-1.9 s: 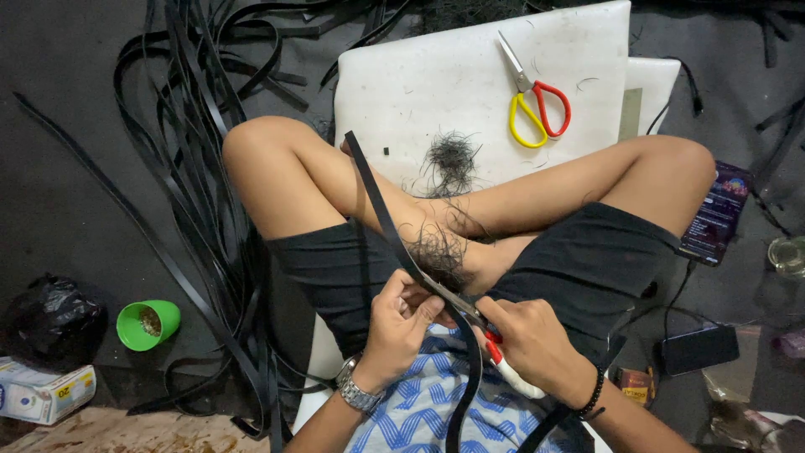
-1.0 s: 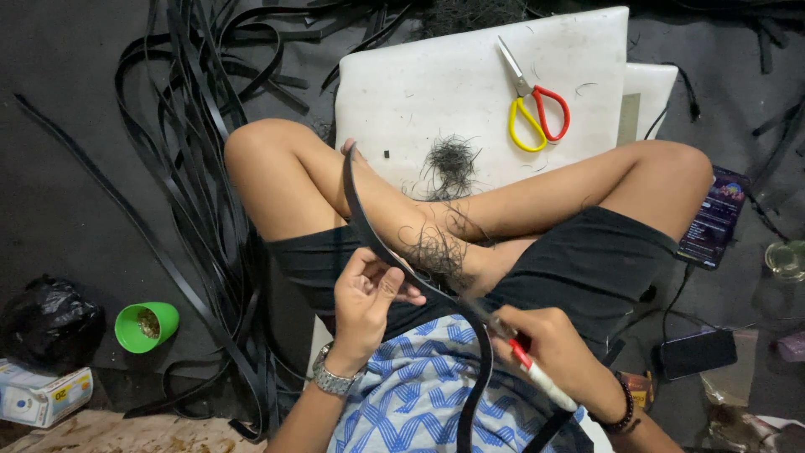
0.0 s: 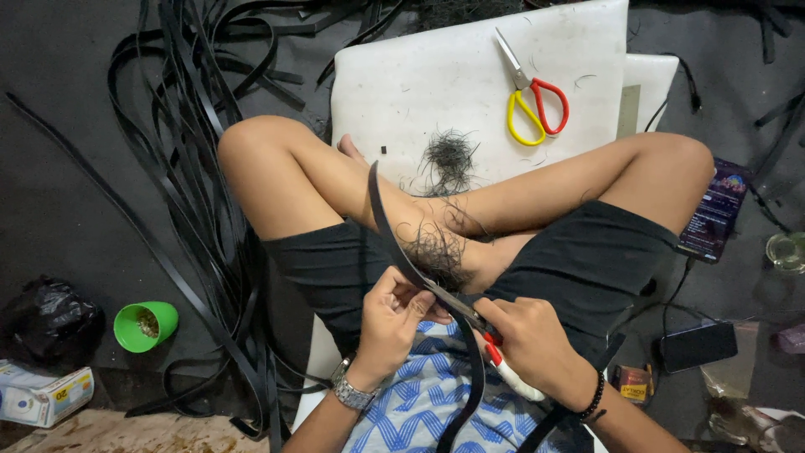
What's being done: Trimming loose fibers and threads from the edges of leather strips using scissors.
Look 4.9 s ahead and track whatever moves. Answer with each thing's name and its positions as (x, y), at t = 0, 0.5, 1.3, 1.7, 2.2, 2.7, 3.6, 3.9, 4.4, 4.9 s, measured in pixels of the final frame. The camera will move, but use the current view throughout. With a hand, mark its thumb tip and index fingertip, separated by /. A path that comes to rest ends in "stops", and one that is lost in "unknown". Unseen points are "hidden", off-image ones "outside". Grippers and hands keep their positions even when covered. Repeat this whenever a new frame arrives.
red scissors with white-wrapped handles: (485, 337) (507, 326) (493, 335) (490, 334) (488, 334) stops
left hand: (431, 295)/(425, 290) (435, 297)/(429, 293) (417, 277)/(410, 267) (418, 278)/(411, 274) (417, 279)/(411, 275) (415, 278)/(410, 272) (418, 283)/(415, 277) (412, 280)/(415, 265) (413, 283)/(417, 271) (414, 282)/(420, 271)
right hand: (470, 334)/(482, 320) (480, 319)/(489, 326) (476, 331)/(484, 316) (473, 332)/(491, 325) (476, 331)/(483, 325) (471, 330)/(484, 328) (470, 327)/(483, 321) (474, 330)/(485, 327) (470, 332)/(480, 316) (467, 335)/(479, 315)

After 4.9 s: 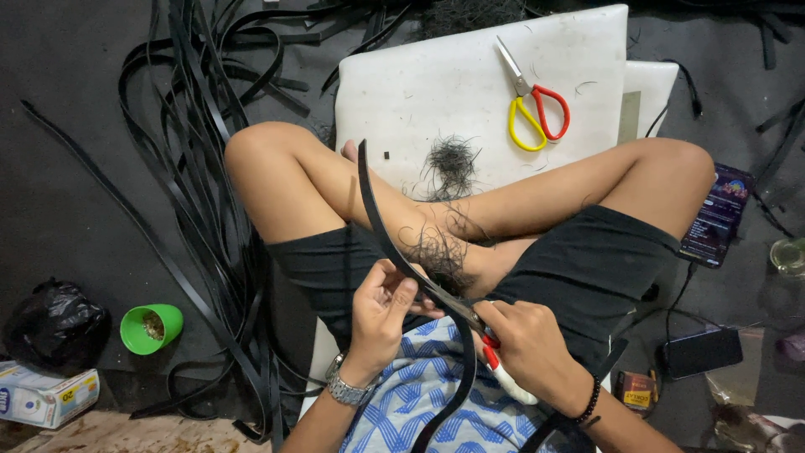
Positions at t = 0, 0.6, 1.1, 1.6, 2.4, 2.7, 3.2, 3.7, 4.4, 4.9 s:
black leather strip: (469, 352) (469, 355) (470, 356) (470, 358) (469, 361) (467, 362) (464, 364) (473, 370) (486, 374) (478, 378)
left hand: (414, 283)/(420, 272) (424, 291)/(420, 279) (425, 290)/(423, 277) (426, 292)/(424, 277) (425, 290)/(424, 280) (426, 290)/(424, 281) (427, 291)/(425, 282) (440, 304)/(439, 294) (442, 305)/(442, 299) (402, 275)/(399, 269)

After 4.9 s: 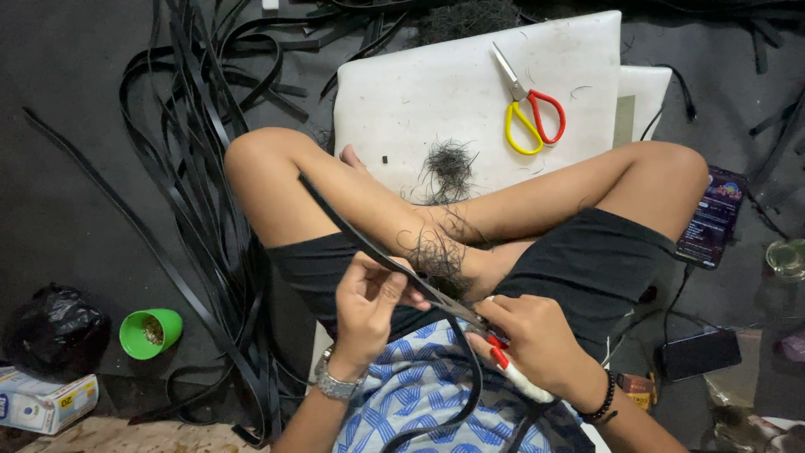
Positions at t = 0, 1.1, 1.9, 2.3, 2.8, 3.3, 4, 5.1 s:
red scissors with white-wrapped handles: (491, 337) (484, 331) (494, 328) (502, 320) (493, 326) (479, 326) (481, 324) (486, 327)
black leather strip: (478, 380) (485, 386) (490, 385) (492, 386) (499, 394) (507, 406) (508, 410) (512, 411)
left hand: (403, 277)/(400, 271) (427, 295)/(427, 285) (439, 302)/(437, 295) (380, 265)/(379, 258) (390, 266)/(389, 255) (415, 280)/(417, 275) (426, 290)/(428, 282) (417, 281)/(423, 276)
right hand: (473, 337)/(482, 319) (475, 324)/(488, 318) (464, 323)/(466, 314) (477, 317)/(485, 334) (475, 328)/(485, 314) (468, 320)/(483, 315) (472, 318)/(483, 309) (463, 327)/(465, 320)

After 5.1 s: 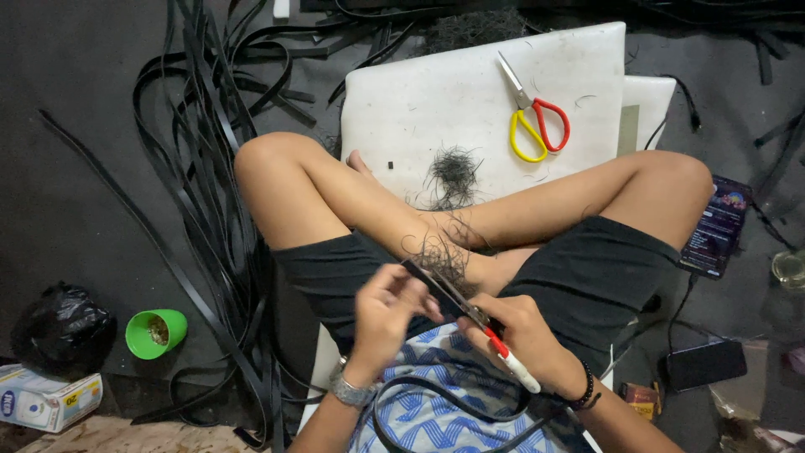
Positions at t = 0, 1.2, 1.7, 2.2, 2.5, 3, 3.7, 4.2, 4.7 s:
red scissors with white-wrapped handles: (488, 332) (500, 308) (489, 236) (500, 237) stops
black leather strip: (513, 415) (522, 412) (508, 383) (504, 382) (497, 380) (499, 381) (368, 303) (377, 297) hidden
left hand: (420, 285)/(425, 281) (420, 285)/(424, 283) (379, 244)/(389, 241) (378, 244)/(387, 239) (370, 244)/(379, 242) (377, 247)/(382, 239) (110, 226)/(130, 217) unknown
right hand: (465, 331)/(467, 325) (490, 297)/(497, 293) (509, 271)/(498, 247) outside outside (513, 364)/(499, 346) (501, 368)/(494, 377) (780, 381)/(760, 386) unknown

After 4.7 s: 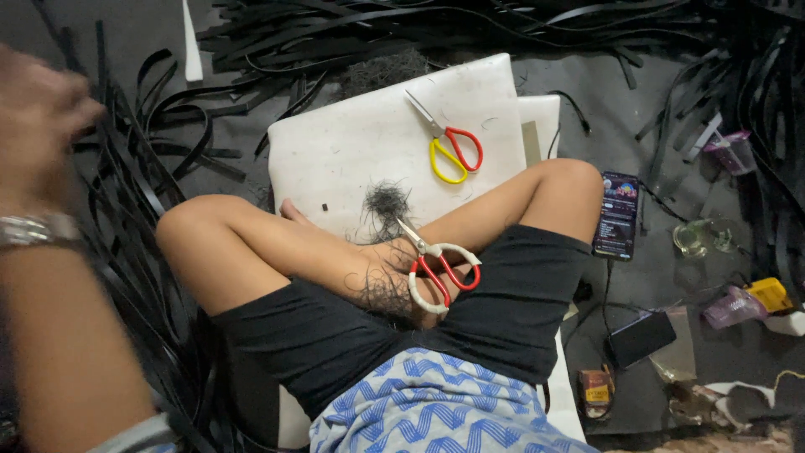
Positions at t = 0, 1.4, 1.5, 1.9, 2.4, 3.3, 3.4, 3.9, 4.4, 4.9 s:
red scissors with white-wrapped handles: (433, 259) (470, 221) (473, 219) (491, 223) (502, 233) (486, 238) (488, 240) (492, 249) (499, 252) (468, 177)
black leather strip: hidden hidden hidden hidden hidden hidden hidden hidden (114, 327) outside
clump of black trimmed fibers: (385, 293) (405, 307) (399, 287) (397, 223) stops
left hand: (81, 115)/(69, 86) (399, 291)/(404, 289) (392, 272)/(399, 272) (341, 241)/(342, 206) (259, 312)/(246, 286) (205, 323)/(194, 320) (198, 322)/(194, 320) (205, 316)/(195, 321) (109, 293)/(100, 290) unknown

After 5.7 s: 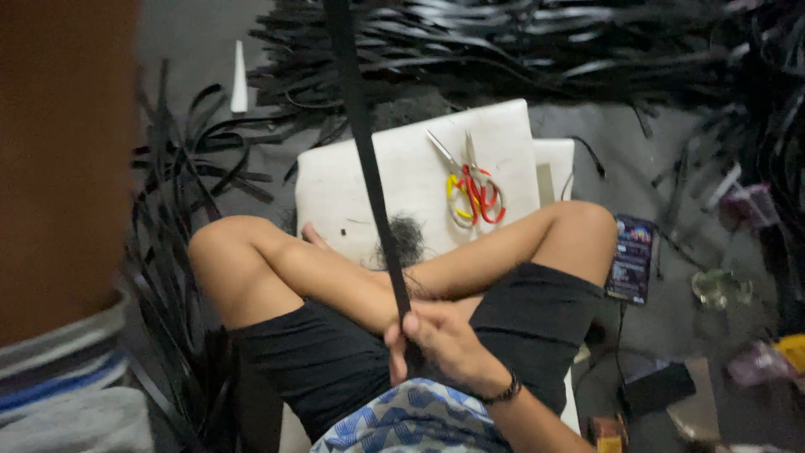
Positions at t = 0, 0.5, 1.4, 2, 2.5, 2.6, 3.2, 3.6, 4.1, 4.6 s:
red scissors with white-wrapped handles: (475, 184) (475, 184) (475, 184) (463, 181) (461, 255) (436, 315) (419, 340) (428, 340) (435, 342) (440, 345)
black leather strip: (367, 157) (374, 146) (367, 164) (335, 166) (324, 166) (321, 170) (331, 181) (336, 184) (347, 191) (353, 197)
left hand: outside (319, 70)/(322, 78) (365, 259)/(367, 251) (389, 307)/(349, 247) (378, 308)/(318, 250) (379, 309)/(319, 248) (388, 320)/(336, 258) (393, 325)/(343, 259) (406, 338)/(360, 272) (414, 347)/(370, 280)
right hand: (408, 315)/(390, 335) (401, 230)/(384, 241) (469, 220)/(477, 213) (473, 206)/(481, 176) (457, 254)/(469, 228) (439, 315)/(443, 290) (416, 364)/(427, 328) (418, 364)/(429, 331) (421, 363)/(435, 342) (423, 350)/(424, 334)

